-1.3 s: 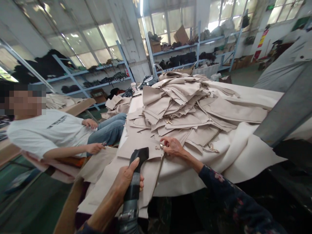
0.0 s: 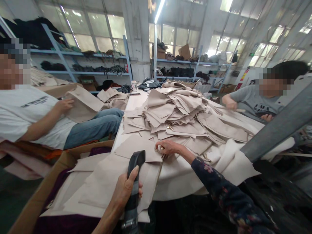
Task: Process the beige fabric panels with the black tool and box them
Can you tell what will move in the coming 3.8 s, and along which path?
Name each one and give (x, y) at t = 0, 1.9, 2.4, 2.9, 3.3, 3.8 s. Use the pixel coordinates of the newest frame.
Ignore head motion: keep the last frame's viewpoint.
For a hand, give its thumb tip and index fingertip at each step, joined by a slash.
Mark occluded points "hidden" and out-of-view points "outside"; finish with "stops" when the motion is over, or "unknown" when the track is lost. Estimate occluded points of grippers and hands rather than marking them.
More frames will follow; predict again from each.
black handheld tool with hose: (135, 170) (145, 161) (132, 183) (113, 220) outside outside
beige fabric panel with flap and clasp: (134, 162) hidden (126, 171) (101, 212) (91, 230) outside
left hand: (140, 166)/(141, 184) (151, 152)/(151, 172) (139, 173)/(141, 195) (115, 218)/outside outside outside

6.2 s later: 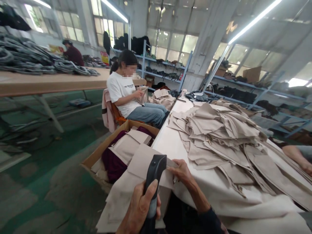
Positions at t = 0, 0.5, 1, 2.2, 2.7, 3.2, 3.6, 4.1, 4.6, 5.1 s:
black handheld tool with hose: (154, 178) hidden hidden (169, 166) (181, 160) (186, 166) (203, 175) (179, 163) (193, 152) (193, 150)
beige fabric panel with flap and clasp: (136, 179) (184, 103) (165, 145) (173, 145) (174, 145) (169, 142) (164, 144) (162, 143) (166, 146) (165, 158)
right hand: (170, 167)/(169, 167) (216, 84)/(219, 83) (179, 168)/(174, 166) (188, 166)/(184, 166) (188, 167)/(185, 166) (187, 188)/(185, 179) (203, 196)/(203, 192) (178, 176)/(181, 174) (191, 161)/(193, 160) (192, 160)/(194, 160)

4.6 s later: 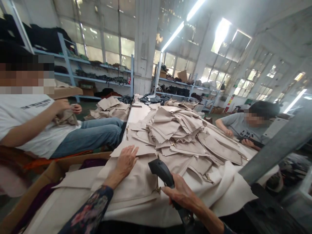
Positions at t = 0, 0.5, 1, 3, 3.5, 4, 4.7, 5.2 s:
black handheld tool with hose: (163, 173) (163, 172) (163, 220) hidden hidden (220, 214) (185, 199) (214, 203)
beige fabric panel with flap and clasp: (129, 179) (131, 203) outside hidden hidden outside stops
beige fabric panel with flap and clasp: hidden hidden hidden (168, 123) (164, 135) (157, 153) (152, 154) (158, 148)
left hand: (136, 157)/(138, 150) (139, 165)/(141, 169) (141, 225)/(149, 214) (170, 134)/(170, 134) unknown
right hand: (164, 187)/(166, 184) (165, 188)/(167, 186) outside unknown

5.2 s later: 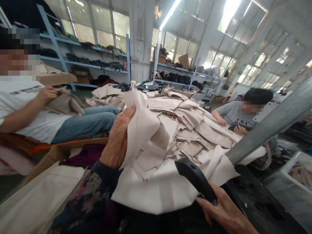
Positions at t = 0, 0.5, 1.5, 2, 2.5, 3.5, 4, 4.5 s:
black handheld tool with hose: (195, 177) (199, 194) (165, 169) (155, 180) (165, 183) (185, 188) (166, 187) (158, 184)
beige fabric panel with flap and clasp: (145, 130) (155, 150) (150, 149) (152, 151) (152, 153) (158, 152) (161, 151) (157, 149)
left hand: (136, 110)/(137, 111) (133, 140)/(132, 141) (134, 151)/(136, 153) (134, 152)/(137, 152) (134, 152)/(137, 152) (154, 158)/(149, 161) (144, 159)/(141, 167) (142, 159)/(140, 168)
right hand: (197, 197)/(198, 197) (203, 221)/(203, 216) (167, 188)/(171, 187) (159, 197)/(161, 192) unknown

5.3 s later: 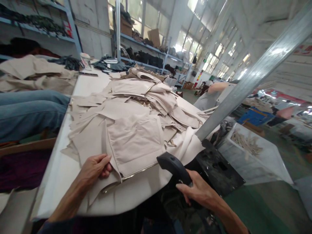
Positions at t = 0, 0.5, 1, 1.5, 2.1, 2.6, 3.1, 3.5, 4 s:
black handheld tool with hose: (174, 168) (174, 149) (186, 165) (187, 164) (130, 184) (124, 194) (109, 187) (102, 186) (90, 182)
beige fabric panel with flap and clasp: (126, 148) (124, 145) (122, 148) (121, 127) (103, 145) (99, 146) (84, 162) (79, 164) (80, 203)
left hand: (115, 156)/(110, 166) (116, 155)/(110, 167) (152, 160)/(155, 150) (95, 115)/(108, 115) (69, 151)/(84, 139) (59, 154)/(78, 143) (33, 180)/outside (56, 204)/(50, 181) (18, 228)/(28, 221)
right hand: (178, 185)/(180, 186) (174, 160)/(177, 162) (188, 180)/(190, 181) (188, 183)/(192, 188) (140, 220)/(143, 209) (138, 228)/(138, 216) (117, 214)/(123, 205) (107, 217)/(114, 204) (93, 217)/(105, 203)

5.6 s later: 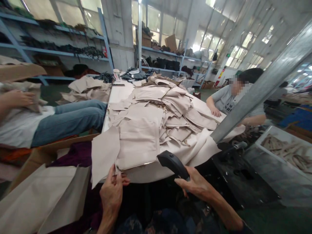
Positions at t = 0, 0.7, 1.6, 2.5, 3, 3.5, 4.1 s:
black handheld tool with hose: (174, 165) (168, 146) (172, 150) (156, 136) (161, 147) (146, 145) (135, 148)
beige fabric panel with flap and clasp: (129, 148) (125, 146) (120, 146) (121, 146) (124, 139) (127, 133) (116, 140)
left hand: (121, 173)/(116, 165) (139, 164)/(140, 153) (135, 142)/(131, 150) (130, 143)/(132, 146) unknown
right hand: (176, 180)/(179, 180) (168, 155)/(172, 158) (171, 162)/(175, 164) (156, 146)/(160, 147) (161, 159)/(165, 159) (148, 162)/(149, 159) (139, 165)/(139, 159)

